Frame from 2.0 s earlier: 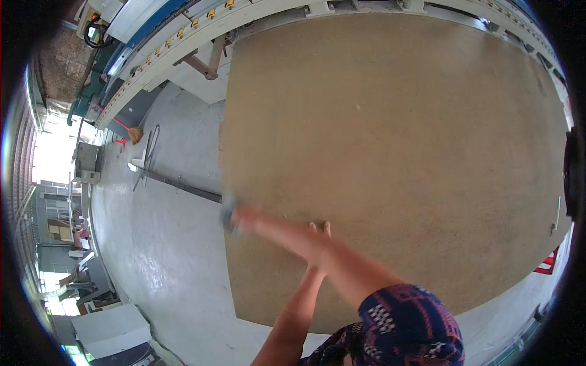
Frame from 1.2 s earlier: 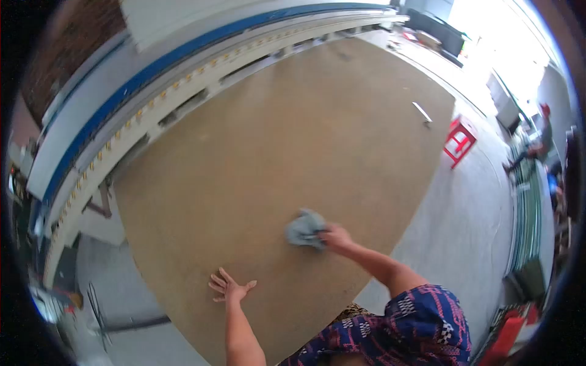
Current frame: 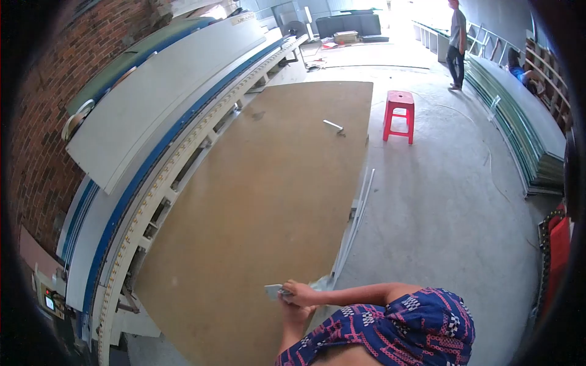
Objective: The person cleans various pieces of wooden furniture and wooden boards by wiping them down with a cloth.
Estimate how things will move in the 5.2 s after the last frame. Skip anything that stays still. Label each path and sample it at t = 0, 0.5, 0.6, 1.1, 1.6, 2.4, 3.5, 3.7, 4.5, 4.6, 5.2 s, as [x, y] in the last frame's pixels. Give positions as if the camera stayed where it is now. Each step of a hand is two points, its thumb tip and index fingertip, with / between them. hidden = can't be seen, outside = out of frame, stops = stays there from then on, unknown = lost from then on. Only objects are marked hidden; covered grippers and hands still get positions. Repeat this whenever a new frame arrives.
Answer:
grey-blue cloth: [277, 292] [431, 228] [451, 208] [444, 194] [366, 179] [407, 130] [383, 100] [390, 96] [470, 119] [467, 113] [443, 80]
left hand: [298, 295]/[296, 285] [312, 224]/[324, 219] [321, 225]/[331, 223] [373, 212]/[368, 221] [358, 171]/[369, 172] [395, 113]/[400, 114] [377, 95]/[381, 98] [386, 93]/[390, 96] [416, 122]/[410, 128] [410, 111]/[404, 117] [401, 69]/[394, 68]
right hand: [287, 299]/[283, 290] [430, 217]/[429, 218] [454, 199]/[449, 201] [432, 194]/[431, 194] [363, 177]/[364, 176] [403, 125]/[400, 123] [385, 102]/[381, 95] [393, 100]/[389, 97] [470, 118]/[471, 119] [467, 112]/[467, 113] [462, 93]/[463, 94]

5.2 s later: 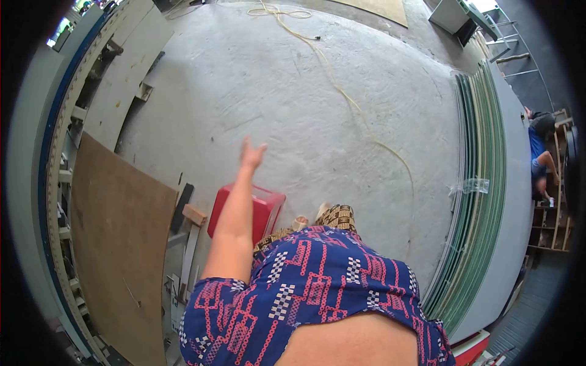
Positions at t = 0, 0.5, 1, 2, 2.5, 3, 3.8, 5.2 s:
grey-blue cloth: [375, 211] [384, 99] [378, 33] outside outside outside outside outside
left hand: [264, 145]/[246, 134] [266, 100]/[259, 113] [246, 86]/[238, 92] [288, 4]/[285, 10] outside outside outside outside
right hand: [385, 271]/[390, 266] [382, 99]/[385, 97] [378, 73]/[382, 75] outside outside outside outside outside

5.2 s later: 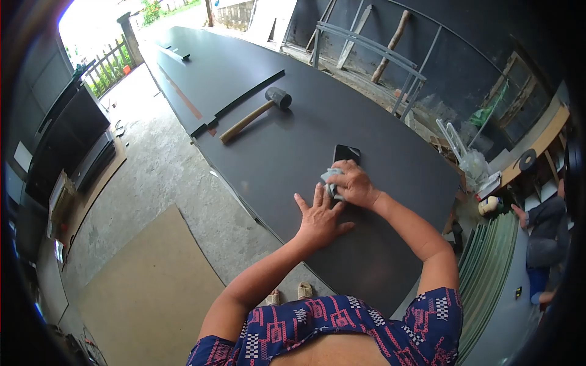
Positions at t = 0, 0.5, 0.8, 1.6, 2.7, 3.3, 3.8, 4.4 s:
grey-blue cloth: [331, 182] [378, 157] [414, 141] [320, 192] [388, 137] [209, 201] [384, 123] [232, 129]
black smartphone: [346, 158] [347, 171] [346, 166] [286, 148] [392, 183] stops
rubber mallet with wooden handle: [257, 113] [257, 113] [257, 113] [257, 113] [257, 113] [260, 113] [261, 109] [195, 90]
left hand: [351, 226]/[343, 197] [358, 201]/[345, 167] [348, 190]/[341, 159] [291, 170]/[279, 143] [344, 182]/[338, 153] [243, 126]/[240, 109] [249, 117]/[245, 114] [187, 107]/[182, 108]
right hand: [341, 182]/[331, 179] [382, 160]/[385, 147] [413, 146]/[415, 141] [310, 216]/[308, 198] [397, 134]/[401, 125] [222, 192]/[212, 188] [375, 118]/[388, 117] [233, 143]/[230, 134]

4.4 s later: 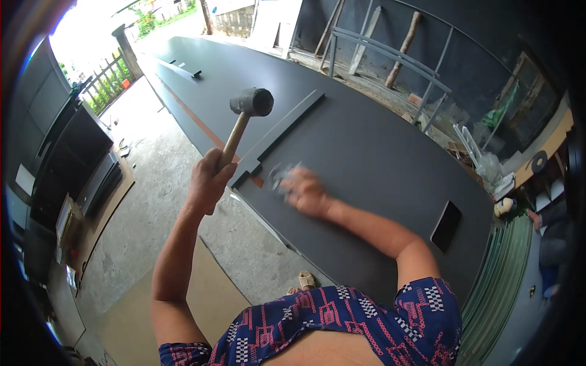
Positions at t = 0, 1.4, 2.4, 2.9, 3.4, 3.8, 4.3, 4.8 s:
grey-blue cloth: [285, 179] [258, 116] [280, 74] [226, 66] [306, 75] [224, 26] [151, 50] [131, 59]
rubber mallet with wooden handle: [236, 135] [319, 169] [319, 169] [319, 169] hidden hidden hidden hidden
left hand: [235, 165]/[226, 165] [195, 212]/[192, 196] [156, 173]/[156, 169] [137, 214]/[136, 218] [134, 212]/[134, 218] [132, 196]/[133, 202] [119, 169]/[118, 172] [125, 174]/[126, 176]
right hand: [288, 197]/[284, 185] [261, 120]/[261, 110] [278, 76]/[286, 71] [230, 66]/[231, 61] [300, 68]/[310, 67] [222, 23]/[223, 23] [150, 48]/[151, 48] [130, 58]/[131, 58]

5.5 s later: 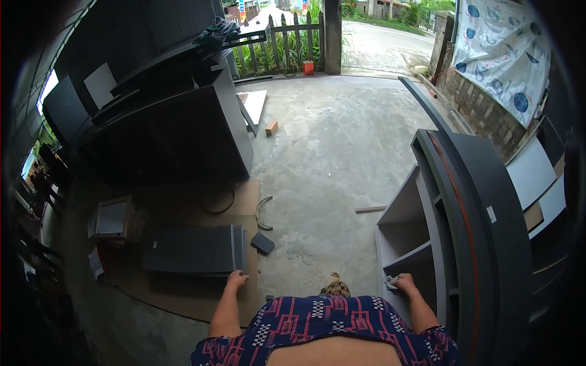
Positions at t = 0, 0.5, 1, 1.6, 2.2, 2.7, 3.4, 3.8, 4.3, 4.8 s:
grey-blue cloth: [392, 283] [368, 182] [312, 84] [262, 20] [268, 21] [241, 30] [270, 29] [259, 50] [225, 79] [224, 81]
left hand: [249, 277]/[242, 273] [266, 231]/[261, 233] [247, 113]/[243, 107] [250, 39]/[243, 28] [246, 42]/[241, 31] [246, 42]/[241, 31] [238, 90]/[230, 90] [232, 48]/[231, 42] [210, 58]/[206, 55] [191, 126]/[181, 125]
right hand: [391, 283]/[393, 281] [367, 182]/[371, 182] [313, 82]/[313, 82] [267, 21]/[265, 19] [265, 20]/[268, 20] [245, 31]/[242, 29] [270, 28]/[268, 27] [260, 48]/[258, 46] [220, 78]/[215, 73] [221, 79]/[215, 73]

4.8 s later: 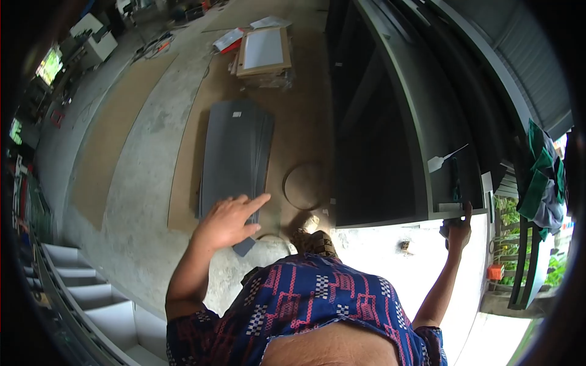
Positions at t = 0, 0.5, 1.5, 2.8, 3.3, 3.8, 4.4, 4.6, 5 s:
grey-blue cloth: [448, 229] [452, 190] [444, 94] [441, 90] [437, 61] [401, 39] [412, 93] [397, 47] [411, 78]
left hand: [255, 225]/[265, 193] [325, 139]/[336, 119] [380, 29]/[387, 17] [382, 27]/[388, 21] [383, 27]/[389, 21] [382, 27]/[387, 20] [380, 25]/[386, 18] [380, 30]/[388, 22] [382, 29]/[388, 23]
right hand: [453, 220]/[470, 201] [459, 217]/[472, 205] [445, 99]/[456, 93] [438, 84]/[447, 91] [437, 60]/[441, 59] [403, 42]/[407, 37] [418, 88]/[423, 90] [400, 50]/[402, 51] [409, 77]/[418, 78]

